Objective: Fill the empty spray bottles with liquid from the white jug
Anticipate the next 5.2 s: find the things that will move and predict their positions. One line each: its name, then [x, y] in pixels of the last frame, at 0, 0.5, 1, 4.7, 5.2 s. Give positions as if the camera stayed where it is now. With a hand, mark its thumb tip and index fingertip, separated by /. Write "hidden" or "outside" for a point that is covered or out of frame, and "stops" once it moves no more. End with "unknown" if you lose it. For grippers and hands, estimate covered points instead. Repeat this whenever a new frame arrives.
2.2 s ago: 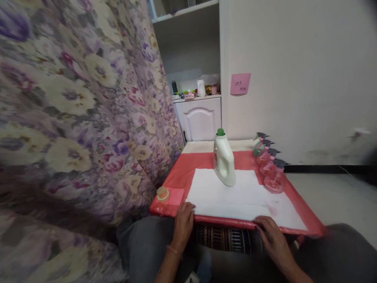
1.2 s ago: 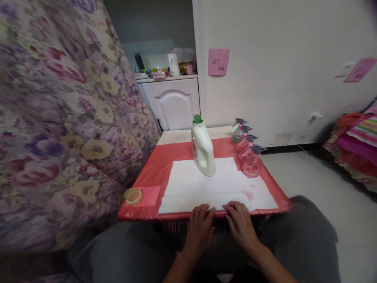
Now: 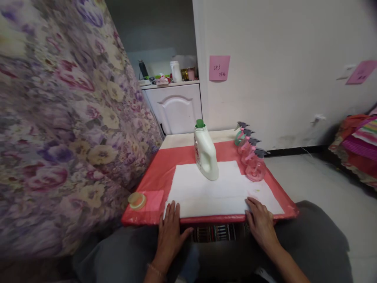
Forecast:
left hand: [186, 224]/[179, 204] [191, 223]/[192, 208] [203, 232]/[209, 213] [186, 172]/[180, 166] [186, 173]/[179, 167]
right hand: [248, 211]/[245, 201] [233, 215]/[228, 208] [225, 220]/[219, 212] [222, 215]/[218, 211] [229, 189]/[226, 181]

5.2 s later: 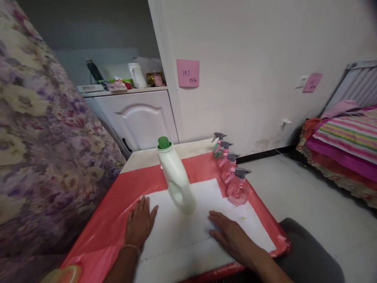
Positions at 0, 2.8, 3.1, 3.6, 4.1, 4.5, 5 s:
white jug with green spout: [177, 178] [177, 178] [177, 178] [173, 178] [168, 184] [166, 183] [168, 188]
left hand: [156, 208]/[147, 199] [156, 203]/[154, 198] [186, 195]/[182, 189] [180, 183]/[180, 182] [167, 196]/[172, 194] [164, 193]/[167, 195] [164, 205]/[167, 205]
right hand: [211, 233]/[207, 218] [222, 235]/[218, 234] [224, 234]/[219, 233] [224, 234]/[220, 234] [224, 236]/[219, 235] [223, 237]/[216, 235] [222, 239]/[216, 237]

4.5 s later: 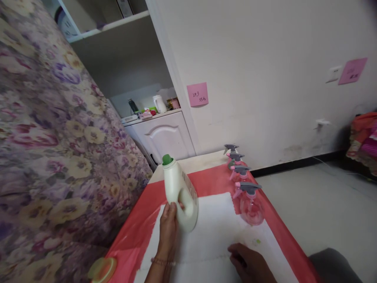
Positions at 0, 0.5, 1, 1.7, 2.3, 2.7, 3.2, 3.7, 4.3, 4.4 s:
white jug with green spout: [180, 194] [180, 199] [182, 204] [184, 206] [183, 201] stops
left hand: [175, 203]/[179, 206] [173, 215]/[177, 215] [185, 222]/[184, 219] [188, 227]/[185, 223] [187, 225]/[184, 217] [188, 225]/[185, 218] [189, 228]/[186, 225] [190, 230]/[186, 227] stops

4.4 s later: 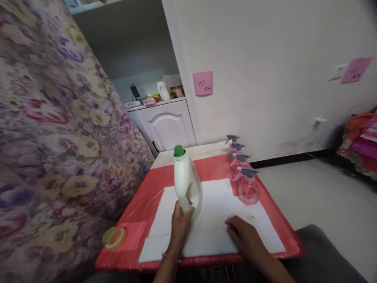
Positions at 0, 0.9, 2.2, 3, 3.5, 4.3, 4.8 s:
left hand: [192, 207]/[189, 203] [192, 209]/[189, 204] [164, 194]/[162, 190] [163, 192]/[156, 188] [157, 190]/[150, 188] [164, 205]/[160, 197] [164, 240]/[167, 229]

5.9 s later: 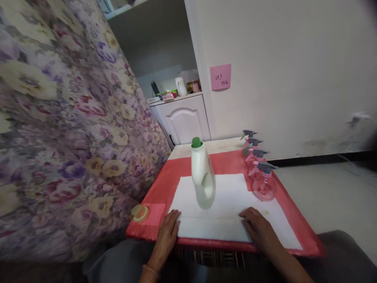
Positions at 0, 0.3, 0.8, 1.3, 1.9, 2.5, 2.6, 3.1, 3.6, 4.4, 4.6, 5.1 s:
white cloth: [212, 210] [212, 210] [212, 210] [210, 209] [206, 209] [206, 219] [206, 219] [205, 216] [205, 216] [207, 214] stops
left hand: [178, 222]/[180, 213] [170, 222]/[173, 216] [167, 220]/[171, 217] [166, 220]/[168, 217] [161, 234]/[163, 231] [158, 245]/[160, 248] [158, 247]/[160, 251] [166, 247]/[173, 239] [176, 251]/[183, 244] [200, 256]/[209, 250] [189, 250]/[196, 245] [186, 245]/[190, 241]
right hand: [246, 221]/[240, 218] [248, 219]/[243, 217] [254, 219]/[249, 219] [256, 220]/[253, 222] [258, 240]/[255, 243] [265, 259]/[263, 261] [265, 263]/[263, 265] [244, 251]/[242, 248] [233, 251]/[231, 250] [219, 258]/[215, 257] [227, 255]/[223, 256] [230, 244]/[228, 254]

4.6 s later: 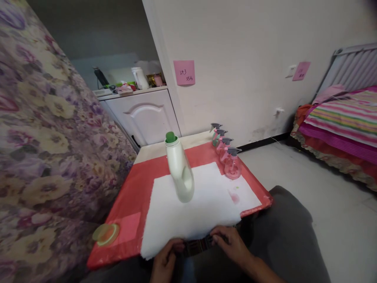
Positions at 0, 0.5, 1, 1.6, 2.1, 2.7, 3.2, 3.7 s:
white cloth: [189, 208] [189, 207] [190, 210] [189, 209] [190, 207] [190, 205] [197, 209] [197, 209]
left hand: [177, 250]/[183, 243] [173, 247]/[176, 242] [186, 267]/[194, 263] [189, 230]/[189, 237] unknown
right hand: [214, 236]/[210, 240] [215, 226]/[214, 235] [206, 248]/[207, 257] [186, 220]/[193, 230] unknown

